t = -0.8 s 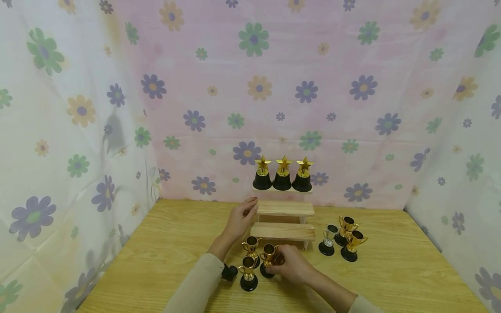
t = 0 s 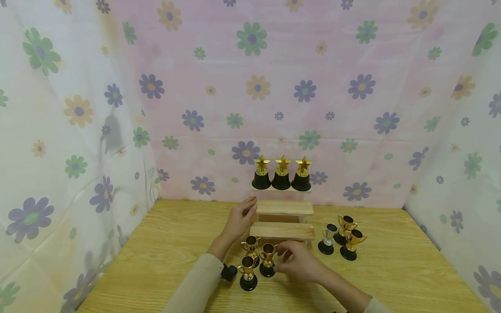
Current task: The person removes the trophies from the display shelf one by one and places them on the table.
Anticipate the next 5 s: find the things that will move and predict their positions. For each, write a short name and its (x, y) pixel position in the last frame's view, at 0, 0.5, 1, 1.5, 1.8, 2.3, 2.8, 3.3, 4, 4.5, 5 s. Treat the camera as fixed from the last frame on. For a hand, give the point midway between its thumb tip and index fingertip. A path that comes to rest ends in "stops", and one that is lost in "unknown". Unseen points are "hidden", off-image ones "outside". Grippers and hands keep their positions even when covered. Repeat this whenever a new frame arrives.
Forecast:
right hand: (268, 261) (276, 251) (281, 238) (291, 217) (297, 206) (302, 192) (304, 181) (303, 177) (299, 176) stops

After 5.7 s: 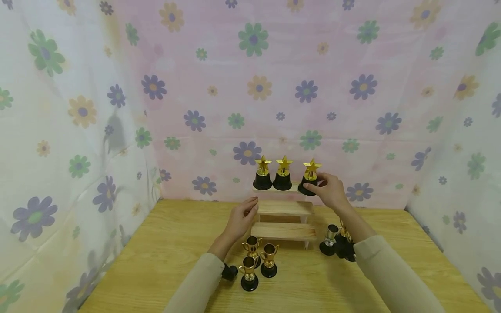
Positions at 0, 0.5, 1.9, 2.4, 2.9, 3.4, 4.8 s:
gold star trophy: (309, 178) (309, 182) (310, 200) (309, 204) (305, 211) (302, 218) (295, 239)
right hand: (305, 179) (304, 183) (305, 199) (304, 203) (301, 210) (297, 217) (290, 239)

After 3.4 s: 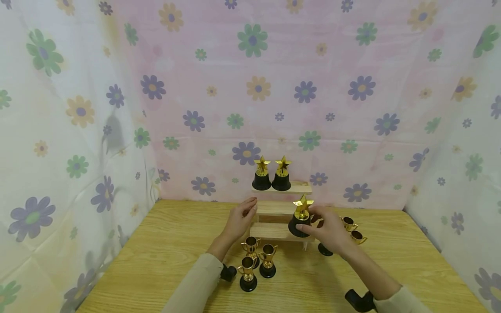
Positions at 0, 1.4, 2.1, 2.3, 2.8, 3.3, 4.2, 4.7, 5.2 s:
gold star trophy: (301, 218) (293, 239) (291, 248) (290, 250) (288, 254) stops
right hand: (296, 218) (288, 239) (285, 249) (284, 252) (280, 257) (279, 258) (296, 252) (303, 232) (306, 211)

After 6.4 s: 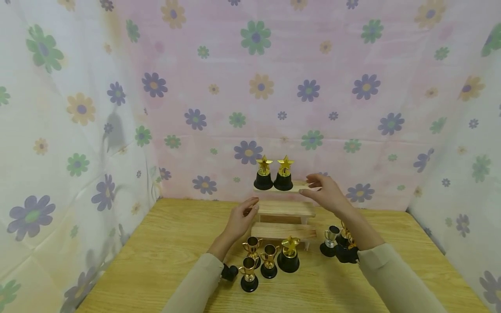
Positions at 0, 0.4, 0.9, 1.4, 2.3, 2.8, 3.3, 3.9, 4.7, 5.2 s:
gold star trophy: (284, 175) (284, 175) (284, 175) (284, 175) (284, 176) (288, 178) (293, 182) (297, 190) (305, 202) (313, 211)
right hand: (297, 184) (289, 181) (284, 179) (279, 177) (279, 175) (283, 178) (288, 184) (292, 190) (300, 202) (306, 211)

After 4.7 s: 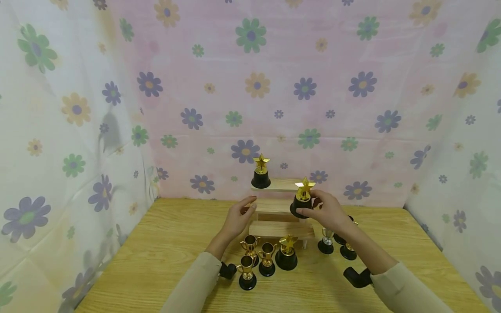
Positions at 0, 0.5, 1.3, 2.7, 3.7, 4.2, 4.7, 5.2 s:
gold star trophy: (302, 200) (310, 209) (316, 230) (313, 251) (312, 254) stops
right hand: (297, 200) (303, 210) (308, 233) (308, 253) (305, 258) (305, 259) (311, 257) (324, 252)

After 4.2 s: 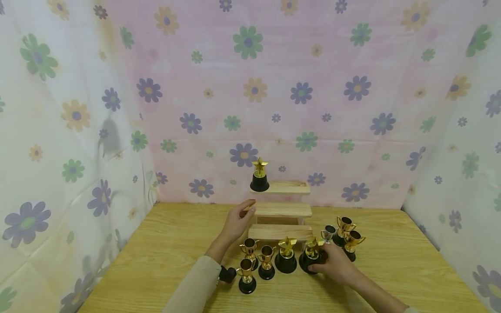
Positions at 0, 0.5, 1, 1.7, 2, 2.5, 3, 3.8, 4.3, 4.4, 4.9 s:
right hand: (305, 262) (310, 259) (322, 254) (315, 217) (300, 199) (282, 188) (270, 179) (261, 180) (257, 180) stops

